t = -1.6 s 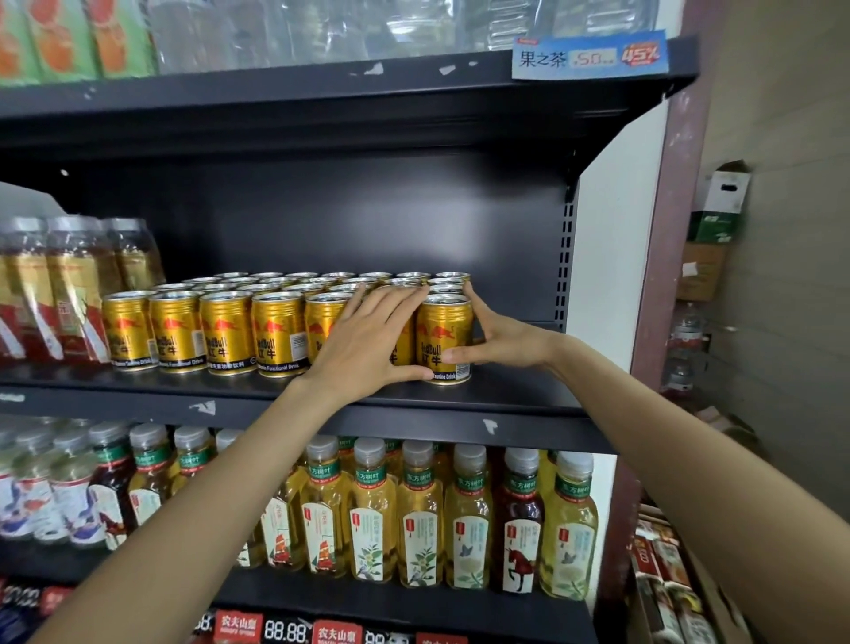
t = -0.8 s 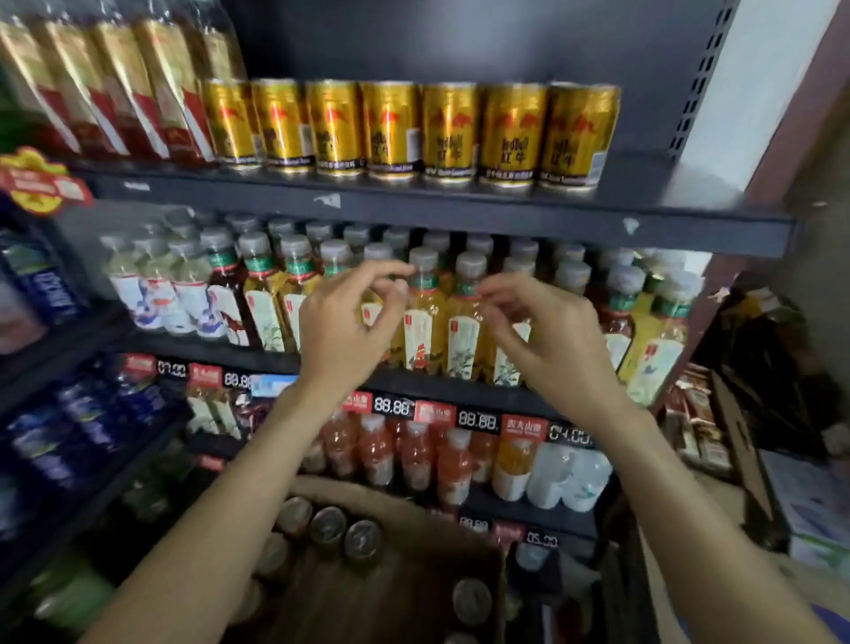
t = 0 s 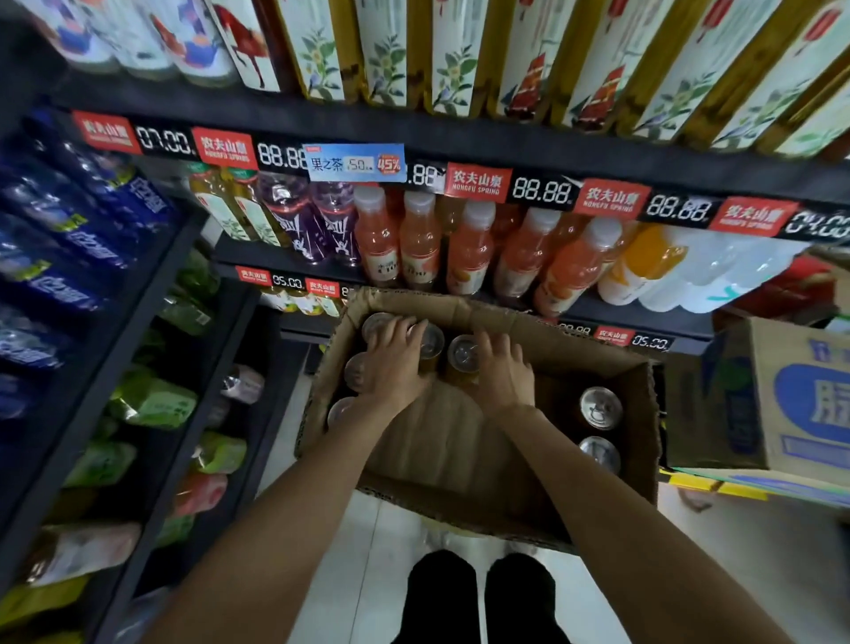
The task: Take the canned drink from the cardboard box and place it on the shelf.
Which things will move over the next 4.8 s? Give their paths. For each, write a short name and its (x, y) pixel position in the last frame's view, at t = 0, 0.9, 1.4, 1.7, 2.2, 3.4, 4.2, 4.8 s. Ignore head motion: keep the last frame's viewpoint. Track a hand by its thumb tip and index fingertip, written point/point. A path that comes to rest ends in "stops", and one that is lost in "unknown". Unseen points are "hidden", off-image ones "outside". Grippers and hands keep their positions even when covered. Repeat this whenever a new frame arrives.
gold Red Bull can: (428, 345) (513, 352) hidden hidden hidden outside hidden hidden
gold Red Bull can: (462, 360) (667, 397) hidden hidden hidden outside outside outside
left hand: (432, 365)/(423, 314) (529, 359)/(506, 291) unknown
right hand: (455, 376)/(479, 325) (704, 385)/(674, 345) outside unknown

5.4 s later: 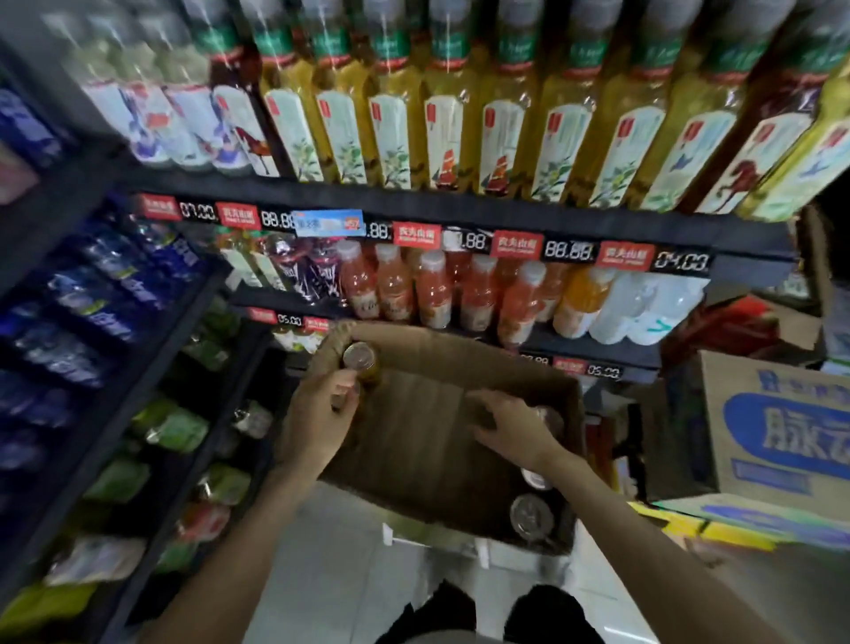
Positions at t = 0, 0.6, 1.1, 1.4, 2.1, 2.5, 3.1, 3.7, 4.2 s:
gold Red Bull can: hidden (349, 396) (353, 396) (373, 390) (648, 164) hidden outside outside outside
gold Red Bull can: (361, 361) (349, 357) (392, 381) (441, 375) (835, 241) hidden outside outside outside
left hand: (355, 393)/(360, 381) (363, 408)/(342, 369) (363, 406)/(351, 367) (381, 390)/(367, 349) (715, 121)/(671, 57) unknown
right hand: (471, 425)/(464, 393) (370, 368)/(345, 336) (395, 404)/(416, 360) (449, 373)/(477, 351) outside/(812, 148) unknown

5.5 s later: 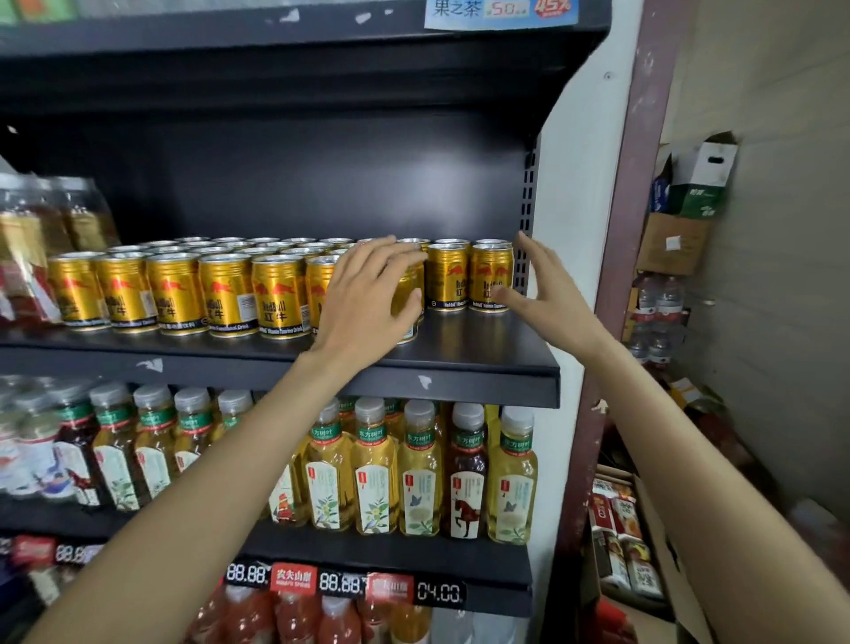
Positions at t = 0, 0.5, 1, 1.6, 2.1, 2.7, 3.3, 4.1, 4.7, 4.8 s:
gold Red Bull can: outside outside outside outside outside outside (441, 348) (477, 292) (454, 287) (454, 287)
gold Red Bull can: outside outside outside outside outside outside (572, 343) (526, 285) (500, 288) (500, 288)
left hand: (418, 286)/(421, 251) (243, 539)/(266, 536) outside outside outside outside/(208, 599) (466, 322)/(447, 266) (501, 297)/(486, 245) (473, 291)/(460, 233) (460, 292)/(446, 244)
right hand: (491, 287)/(516, 233) (350, 596)/(355, 559) outside outside outside outside/(340, 629) (598, 299)/(577, 294) (511, 255)/(532, 244) (510, 285)/(542, 245) (523, 284)/(552, 244)

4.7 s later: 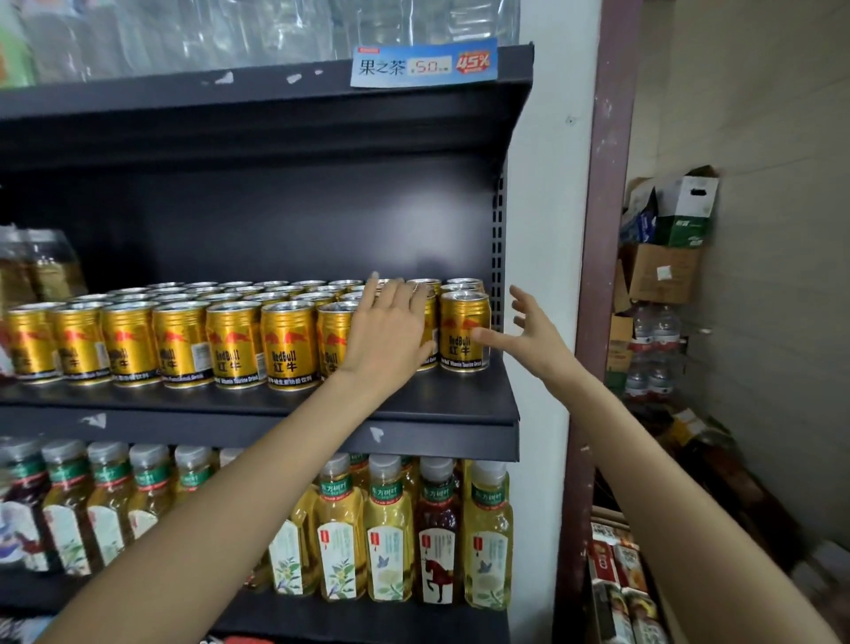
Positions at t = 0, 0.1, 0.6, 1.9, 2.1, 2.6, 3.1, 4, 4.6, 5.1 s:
gold Red Bull can: hidden hidden hidden hidden hidden outside outside outside (269, 444) (421, 341)
gold Red Bull can: outside outside outside outside outside outside outside outside (463, 497) (499, 328)
left hand: (435, 334)/(420, 276) (420, 336)/(405, 287) (412, 341)/(405, 288) outside outside outside outside outside (295, 428)/(284, 350) (457, 330)/(407, 288)
right hand: (471, 327)/(506, 285) (484, 326)/(516, 284) (459, 346)/(484, 292) outside outside outside outside outside (474, 489)/(485, 453) (490, 315)/(530, 296)

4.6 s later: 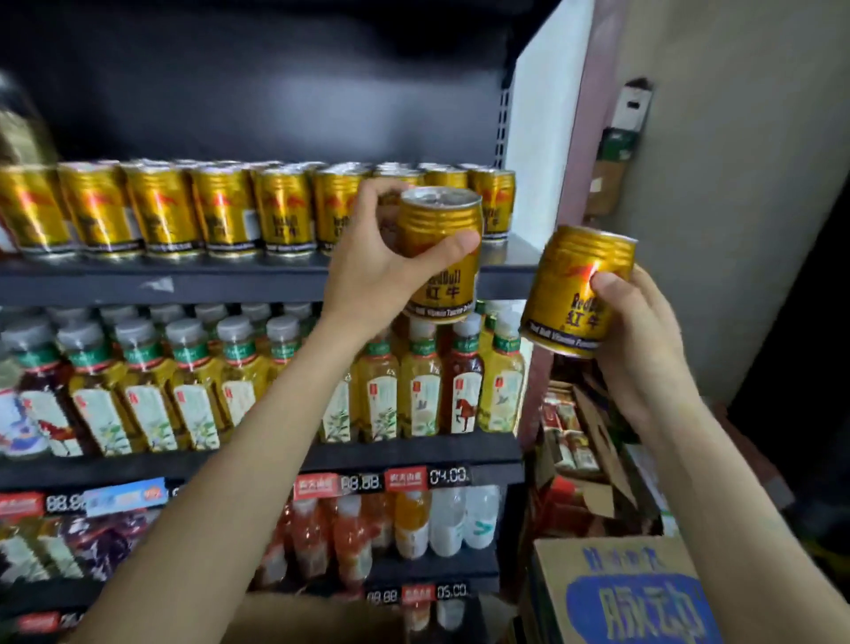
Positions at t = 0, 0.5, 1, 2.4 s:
gold Red Bull can: (440, 254) (483, 202) (462, 209) (457, 210)
gold Red Bull can: (578, 289) (554, 188) (511, 205) (506, 212)
left hand: (474, 233)/(418, 186) (515, 191)/(464, 154) (478, 232)/(461, 157) (455, 215)/(442, 143)
right hand: (587, 282)/(582, 265) (549, 175)/(573, 163) (501, 193)/(529, 177) (490, 227)/(555, 153)

